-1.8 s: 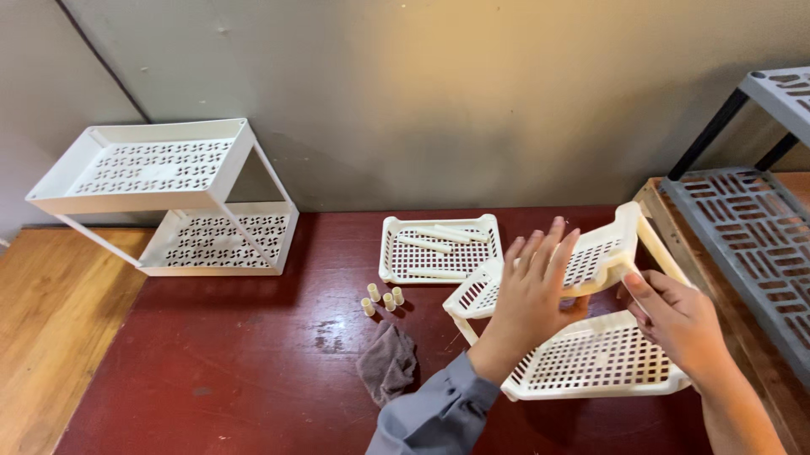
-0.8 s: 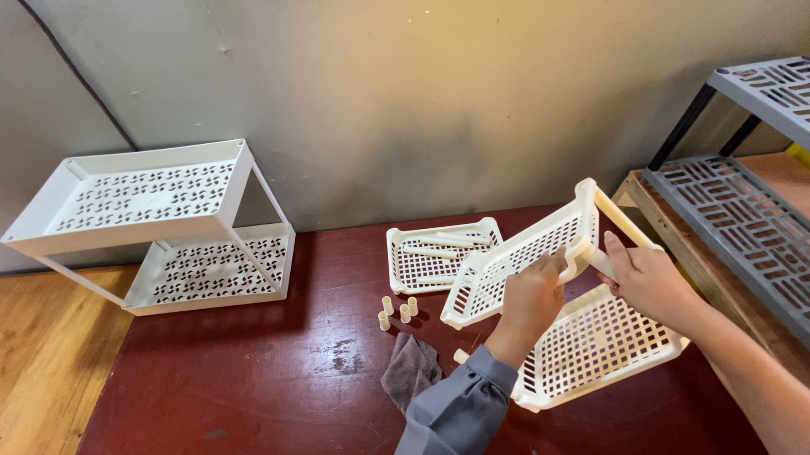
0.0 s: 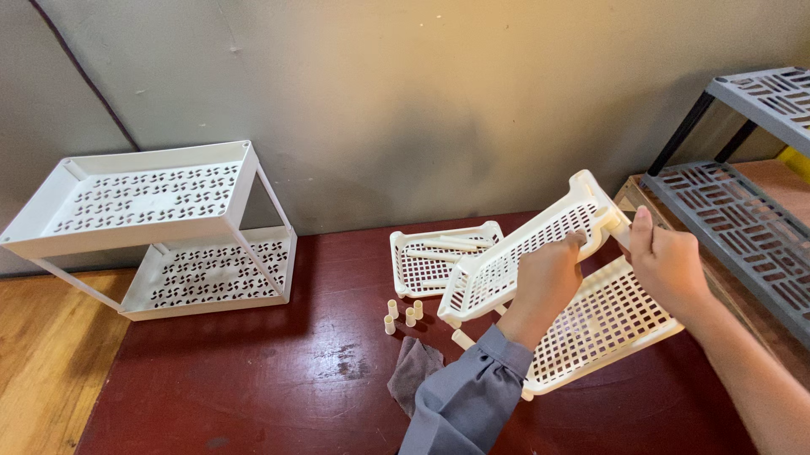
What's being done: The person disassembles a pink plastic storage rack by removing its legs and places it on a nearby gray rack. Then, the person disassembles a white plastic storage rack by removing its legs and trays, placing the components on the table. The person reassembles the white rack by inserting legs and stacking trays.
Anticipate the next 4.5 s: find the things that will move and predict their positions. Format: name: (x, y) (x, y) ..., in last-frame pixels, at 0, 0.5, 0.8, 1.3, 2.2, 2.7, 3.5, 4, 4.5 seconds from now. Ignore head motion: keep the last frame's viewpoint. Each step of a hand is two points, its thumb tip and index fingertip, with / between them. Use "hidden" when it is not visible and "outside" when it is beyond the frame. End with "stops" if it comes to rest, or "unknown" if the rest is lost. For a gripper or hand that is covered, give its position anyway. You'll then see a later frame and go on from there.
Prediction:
empty white lattice tray: (525, 254) (521, 256) (524, 263) (526, 241) (526, 232) (571, 244) (583, 251) (591, 229) (616, 203)
white lattice tray with four legs: (597, 324) (594, 321) (595, 334) (592, 307) (589, 320) (613, 357) (666, 355) (684, 309) (679, 371)
left hand: (572, 259)/(581, 241) (576, 253)/(584, 240) (575, 266)/(594, 244) (572, 255)/(596, 234) (556, 265)/(586, 246) (589, 303)/(601, 264) (645, 245)/(614, 260) (631, 225)/(607, 240) (650, 227)/(621, 237)
right hand: (640, 218)/(631, 258) (649, 220)/(646, 251) (650, 229)/(644, 265) (654, 243)/(644, 265) (675, 258)/(643, 260) (667, 222)/(649, 232) (643, 229)/(640, 253) (639, 203)/(657, 233) (658, 209)/(663, 251)

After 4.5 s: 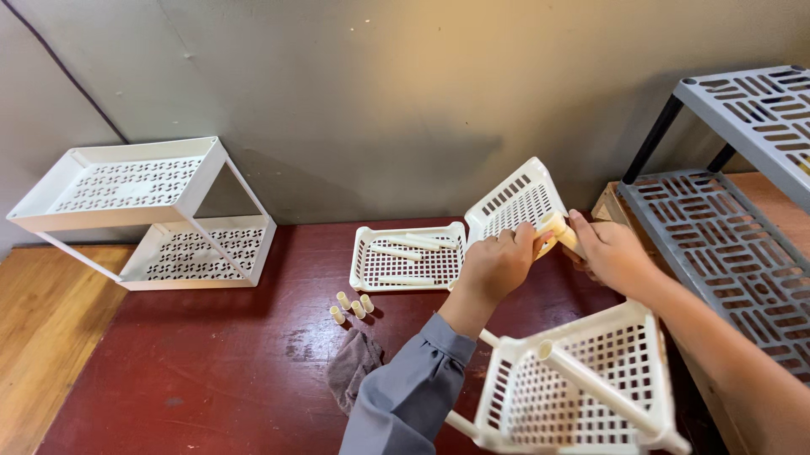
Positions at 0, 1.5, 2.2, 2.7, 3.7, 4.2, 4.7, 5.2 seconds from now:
empty white lattice tray: (516, 209) (387, 200) (387, 229) (386, 243) (365, 231) (407, 196) (387, 232) (414, 259)
white lattice tray with four legs: (576, 385) (581, 384) (518, 347) (500, 341) stops
white lattice tray holding loose rods: (408, 258) (408, 258) (408, 258) (408, 258) (408, 258) (408, 258) (408, 258) (377, 231)
left hand: (548, 235)/(521, 244) (399, 207)/(383, 223) (400, 230)/(373, 244) (393, 268)/(360, 262) (318, 263)/(320, 264) (348, 271)/(349, 271) (377, 280)/(371, 280) (335, 259)/(337, 261)
right hand: (575, 215)/(583, 260) (624, 231)/(635, 270) (602, 272)/(609, 301) (662, 271)/(655, 278) (484, 247)/(480, 252) (489, 237)/(487, 244) (473, 247)/(471, 253) (499, 273)/(495, 278)

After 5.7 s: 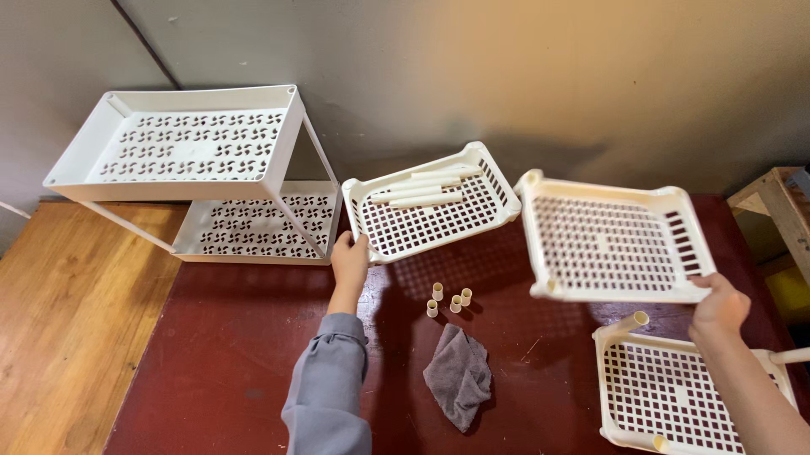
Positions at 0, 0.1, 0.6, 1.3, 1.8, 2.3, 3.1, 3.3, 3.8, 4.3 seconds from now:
empty white lattice tray: (614, 243) (637, 236) (571, 275) (557, 312) hidden hidden hidden hidden hidden hidden
white lattice tray holding loose rods: (430, 202) (428, 202) (499, 222) (545, 267) (544, 273) stops
left hand: (364, 235)/(362, 241) (359, 237)/(360, 244) (427, 242)/(426, 241) (480, 281)/(477, 280) (478, 288)/(467, 290) (475, 285)/(466, 290) (470, 293)/(462, 295) (468, 296)/(462, 294) (479, 289)/(460, 286) (480, 322)/(456, 274)
right hand: (700, 276)/(694, 274) (718, 279)/(731, 282) (640, 290)/(635, 295) (618, 275)/(622, 275) (617, 284)/(622, 279) (616, 284)/(622, 277) (613, 287)/(624, 280) (612, 288)/(623, 283) (608, 286)/(620, 278) (612, 283)/(617, 273)

